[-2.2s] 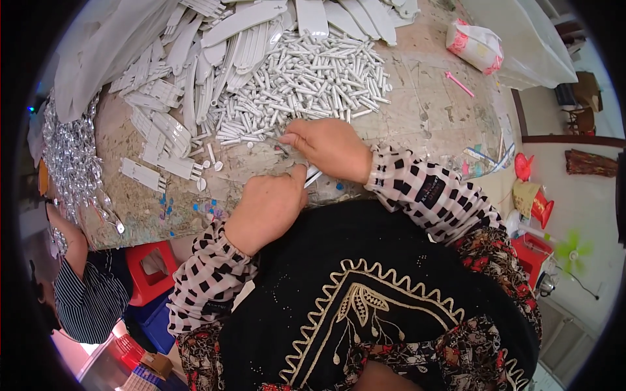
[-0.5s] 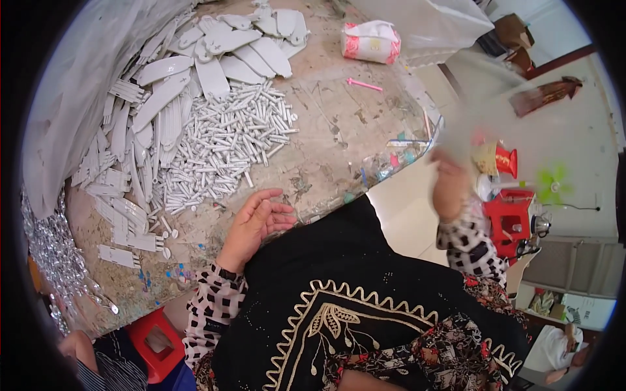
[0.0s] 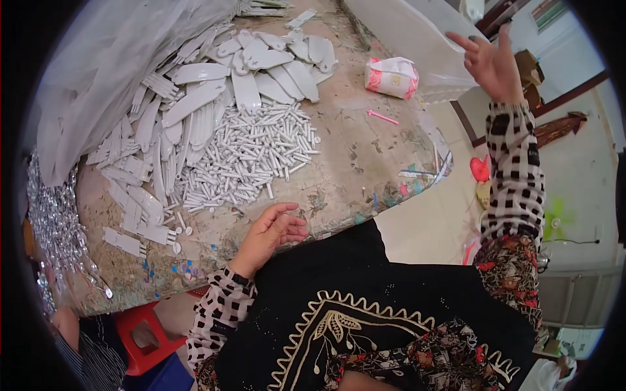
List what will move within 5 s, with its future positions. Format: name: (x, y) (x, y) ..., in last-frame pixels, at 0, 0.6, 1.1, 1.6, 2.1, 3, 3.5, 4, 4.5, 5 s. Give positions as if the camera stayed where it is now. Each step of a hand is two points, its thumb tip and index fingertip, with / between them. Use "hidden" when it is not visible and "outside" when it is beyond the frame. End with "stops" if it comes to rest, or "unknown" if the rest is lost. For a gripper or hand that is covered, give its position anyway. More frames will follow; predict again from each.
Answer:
white curved ribbed plastic cover: hidden (296, 95) (238, 232) (261, 232) (268, 239) (236, 178) (230, 202) (236, 216) (233, 222) (268, 244)
white pronged plastic plate: hidden hidden hidden hidden (111, 213) (228, 249) (220, 224) (226, 234) (223, 232) (268, 234)
left hand: (284, 214)/(296, 207) (273, 237)/(282, 224) (243, 244)/(240, 228) (141, 236)/(137, 233) (123, 224)/(113, 220) (204, 212)/(238, 203) (204, 218)/(202, 184) (220, 226)/(211, 189) (224, 224)/(223, 197) (276, 251)/(266, 202)
right hand: (490, 32)/(457, 32) (295, 100)/(303, 90) (254, 240)/(242, 209) (264, 257)/(255, 248) (266, 260)/(256, 246) (226, 209)/(225, 175) (250, 221)/(235, 188) (251, 239)/(237, 204) (246, 250)/(235, 209) (284, 234)/(277, 220)

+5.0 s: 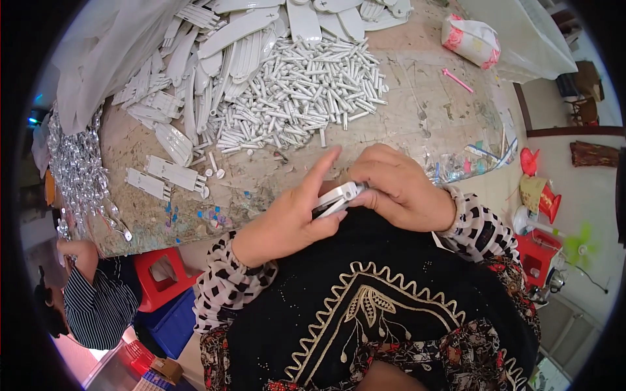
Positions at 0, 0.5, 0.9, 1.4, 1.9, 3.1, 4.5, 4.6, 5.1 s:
white curved ribbed plastic cover: (331, 208) (309, 189) (303, 183) (301, 189) (307, 192) (510, 136) hidden hidden hidden
white pronged plastic plate: (333, 195) (303, 182) (299, 177) (296, 181) (303, 187) (515, 135) hidden hidden hidden
small white plastic pin: hidden hidden (310, 139) (303, 172) hidden hidden hidden hidden hidden
white curved ribbed plastic cover: hidden hidden hidden hidden hidden hidden hidden (333, 19) (393, 117)
left hand: (337, 216)/(333, 151) (307, 204)/(295, 192) (293, 200)/(284, 193) (293, 201)/(283, 193) (295, 204)/(289, 200) (396, 154)/(400, 157) (288, 214)/(299, 190) (207, 200)/(207, 181) (154, 182)/(140, 194)
right hand: (355, 200)/(349, 179) (327, 147)/(315, 133) (315, 152)/(306, 136) (310, 178)/(305, 168) (269, 156)/(283, 157) (514, 170)/(515, 167) (332, 24)/(317, 6) (358, 37)/(338, 26) (424, 138)/(414, 122)

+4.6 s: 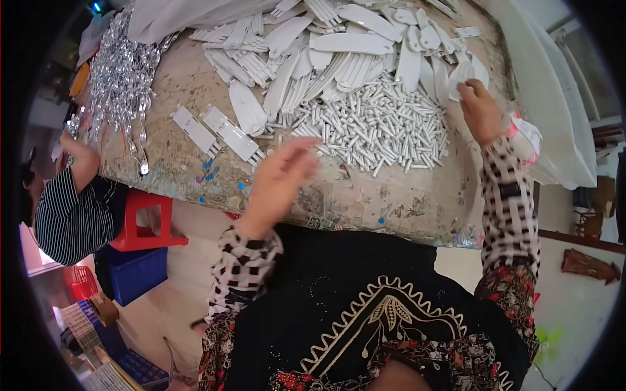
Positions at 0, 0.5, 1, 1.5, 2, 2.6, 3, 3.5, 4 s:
white curved ribbed plastic cover: (460, 78) (464, 169) (464, 153) (436, 173) (417, 169) (413, 176) (429, 208) (422, 221) (405, 194)
white pronged plastic plate: (233, 136) (233, 136) (224, 137) (313, 152) (376, 184) (366, 171) (395, 199) (398, 212) (377, 183)
left hand: (311, 161)/(316, 145) (228, 118)/(203, 121) (231, 102)/(212, 103) (307, 107)/(331, 90) (403, 156)/(409, 127) (419, 162)/(410, 131) (424, 215)/(435, 151) (419, 230)/(418, 212) (395, 204)/(391, 188)
right hand: (469, 101)/(461, 86) (479, 194)/(477, 179) (463, 171)/(474, 162) (455, 176)/(437, 158) (421, 206)/(421, 166) (401, 215)/(411, 172) (443, 214)/(444, 193) (444, 219)/(447, 208) (444, 168)/(444, 160)

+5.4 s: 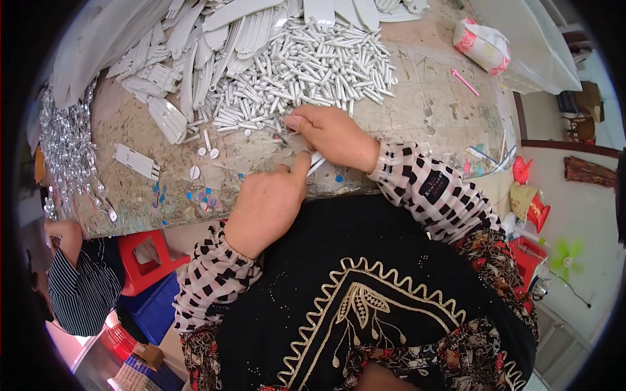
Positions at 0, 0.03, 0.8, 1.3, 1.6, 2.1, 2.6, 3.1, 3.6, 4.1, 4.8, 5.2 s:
white curved ribbed plastic cover: (316, 166) (315, 166) (377, 133) (485, 143) (573, 186) (486, 108) hidden hidden hidden hidden hidden hidden
white pronged plastic plate: (313, 159) (312, 159) (371, 136) (492, 142) (576, 188) (485, 113) hidden hidden hidden hidden hidden hidden
white pronged plastic plate: (136, 161) (136, 161) (136, 161) (136, 161) (136, 161) (136, 161) (136, 161) (126, 177) (156, 193) (242, 208) (217, 191) (225, 158)
white curved ribbed plastic cover: hidden hidden hidden hidden hidden hidden hidden hidden hidden hidden (185, 63) (235, 138)
left hand: (296, 183)/(299, 161) (296, 184)/(299, 158) (377, 117)/(368, 95) (357, 132)/(369, 137) (368, 132)/(377, 136) unknown
right hand: (287, 121)/(293, 129) (287, 121)/(294, 130) (392, 189)/(373, 179) (497, 172)/(499, 166) (525, 180)/(526, 170) (524, 135)/(509, 139) (389, 163)/(375, 133) (353, 203)/(337, 177) (236, 230)/(221, 180) (221, 191)/(217, 170) (223, 53)/(223, 40) (280, 156)/(270, 95)

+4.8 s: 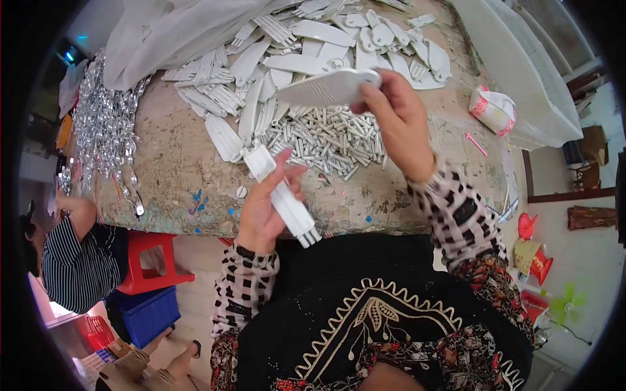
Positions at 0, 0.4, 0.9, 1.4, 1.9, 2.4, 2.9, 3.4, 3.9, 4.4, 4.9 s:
white pronged plastic plate: (282, 195) (298, 170) (322, 172) (349, 199) (352, 187) (376, 182) (392, 208) (365, 186) (369, 184) (365, 190) (365, 189)
white curved ribbed plastic cover: (328, 89) (338, 151) (368, 159) (376, 174) (385, 176) (401, 187) (406, 213) (382, 190) stops
left hand: (279, 166)/(290, 154) (315, 145)/(310, 138) (310, 143)/(340, 126) (359, 177)/(353, 137) (378, 177)/(367, 139) (396, 188)/(388, 137) (403, 226)/(403, 202) (374, 201)/(364, 194) (372, 196)/(365, 191) (364, 198)/(359, 194) (371, 197)/(366, 192)
right hand: (358, 95)/(356, 86) (367, 172)/(375, 130) (375, 194)/(372, 144) (385, 206)/(379, 159) (390, 211)/(383, 164) (416, 196)/(423, 158) (427, 210)/(428, 196) (412, 163)/(408, 157) (404, 185)/(402, 179) (381, 170)/(383, 161) (373, 148)/(377, 155)

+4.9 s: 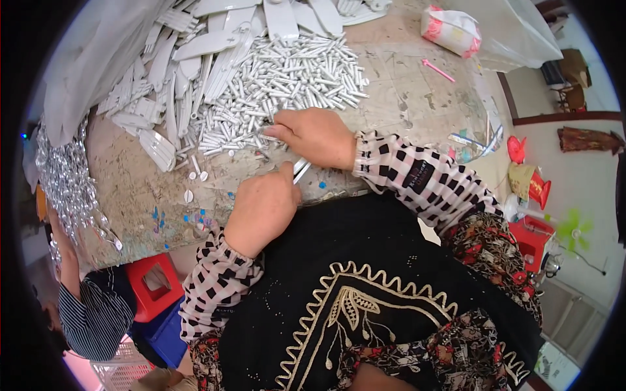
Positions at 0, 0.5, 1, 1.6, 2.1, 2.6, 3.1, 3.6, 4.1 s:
white pronged plastic plate: (298, 167) (356, 148) (476, 131) (443, 134) (364, 169) (367, 161) hidden hidden hidden
white curved ribbed plastic cover: (302, 173) (362, 145) (468, 133) (444, 129) (372, 156) (369, 150) hidden hidden hidden
white curved ribbed plastic cover: (158, 150) (158, 150) (158, 150) (158, 150) (158, 150) (158, 150) (158, 150) (149, 160) (169, 181)
left hand: (290, 187)/(284, 181) (357, 133)/(366, 121) (378, 153)/(390, 159) (302, 167)/(329, 169) (273, 212)/(292, 164) (295, 160)/(305, 126) (224, 209)/(236, 188) (146, 179)/(126, 175) (163, 214)/(137, 191)
right hand: (269, 129)/(284, 132) (383, 189)/(371, 176) (497, 164)/(494, 163) (473, 156)/(463, 167) (431, 191)/(393, 200) (434, 162)/(409, 176) (444, 68)/(373, 82) (339, 221)/(326, 198) (304, 209)/(290, 177)

